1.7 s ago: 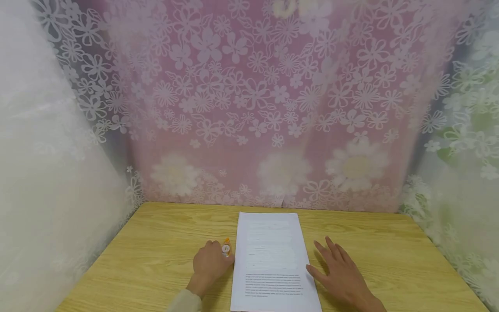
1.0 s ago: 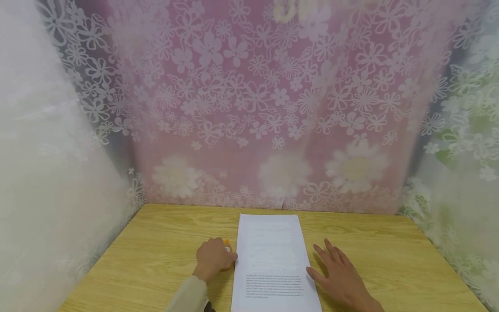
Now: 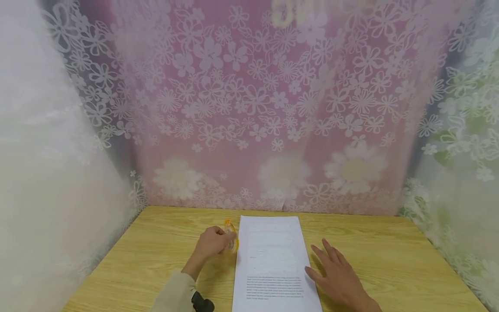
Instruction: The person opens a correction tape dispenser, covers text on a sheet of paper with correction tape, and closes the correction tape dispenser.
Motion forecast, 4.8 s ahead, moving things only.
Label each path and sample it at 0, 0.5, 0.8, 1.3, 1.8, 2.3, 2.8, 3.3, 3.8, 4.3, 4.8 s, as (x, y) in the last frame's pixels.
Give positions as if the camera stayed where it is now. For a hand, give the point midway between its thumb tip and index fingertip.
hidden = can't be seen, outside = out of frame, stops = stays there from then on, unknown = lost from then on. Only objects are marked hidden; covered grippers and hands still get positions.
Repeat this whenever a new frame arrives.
yellow correction tape dispenser: (232, 236) (238, 234) (245, 237) (258, 241) (267, 248) (275, 254) (279, 257) (278, 257) (284, 246) (291, 241) (293, 244)
left hand: (237, 238) (242, 231) (250, 232) (261, 236) (268, 245) (275, 250) (280, 254) (279, 253) (266, 244) (259, 240) (269, 243)
right hand: (313, 255) (312, 255) (311, 254) (308, 253) (302, 250) (291, 251) (288, 256) (289, 253) (297, 243) (306, 236) (307, 235)

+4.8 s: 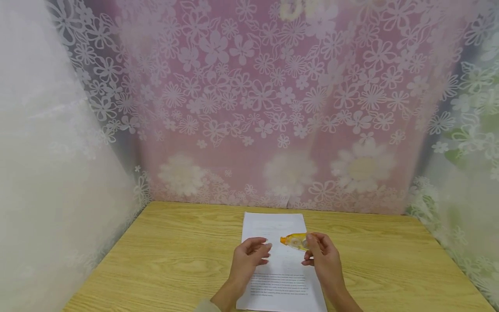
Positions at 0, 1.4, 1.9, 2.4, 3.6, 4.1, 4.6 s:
yellow correction tape dispenser: (298, 242) (294, 246) (295, 248) (293, 248) (293, 253) stops
left hand: (273, 241) (284, 249) (287, 255) (290, 258) (292, 260) (260, 246) (258, 249)
right hand: (312, 233) (307, 236) (309, 238) (306, 238) (300, 242) stops

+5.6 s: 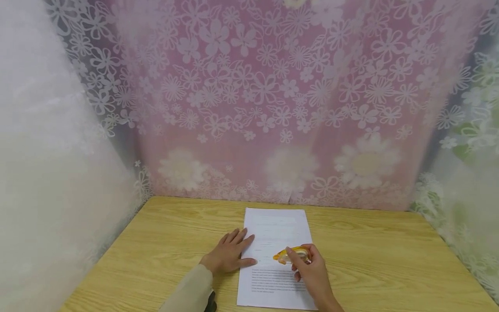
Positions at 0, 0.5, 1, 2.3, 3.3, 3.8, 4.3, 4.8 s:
yellow correction tape dispenser: (290, 255) (274, 258) (268, 258) stops
right hand: (296, 247) (277, 250) (269, 251) (267, 253) (269, 251) (267, 252) stops

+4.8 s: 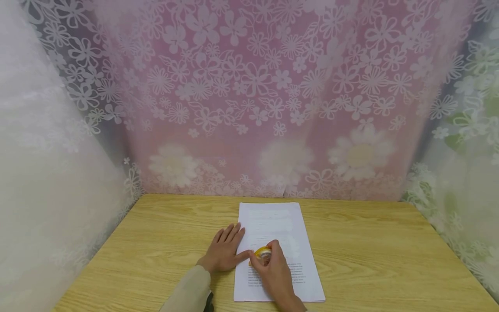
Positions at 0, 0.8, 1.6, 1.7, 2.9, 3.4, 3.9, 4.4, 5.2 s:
yellow correction tape dispenser: (262, 255) (264, 254) (269, 254) (270, 254) (278, 254) (281, 253) (284, 254) (287, 254) (291, 253)
right hand: (262, 250) (265, 251) (270, 251) (271, 251) (279, 250) (282, 250) (285, 251) (288, 251) (292, 251)

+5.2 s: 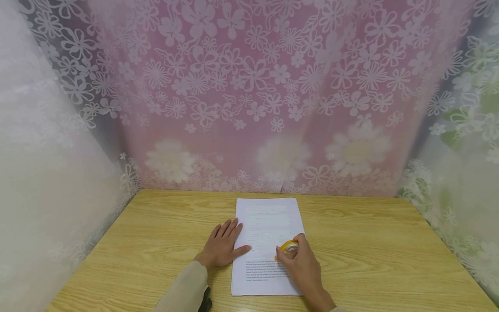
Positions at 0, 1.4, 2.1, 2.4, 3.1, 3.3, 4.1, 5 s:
yellow correction tape dispenser: (288, 249) (293, 248) (297, 248) (298, 248) (302, 248) (302, 248) (304, 247) (309, 247)
right hand: (289, 246) (294, 245) (297, 245) (298, 245) (301, 245) (302, 244) (304, 245) (309, 244)

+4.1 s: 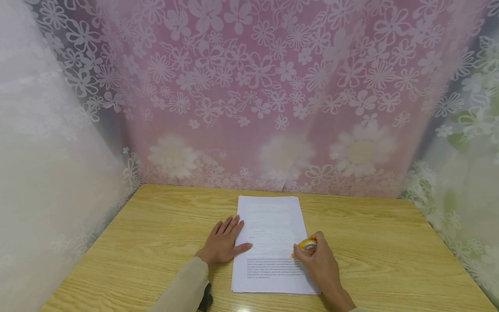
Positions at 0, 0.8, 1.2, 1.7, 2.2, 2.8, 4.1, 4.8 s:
yellow correction tape dispenser: (306, 246) (311, 246) (313, 246) (315, 246) (324, 244) (274, 245) (261, 247) (263, 247)
right hand: (306, 244) (311, 243) (313, 243) (315, 243) (324, 236) (273, 238) (261, 244) (264, 244)

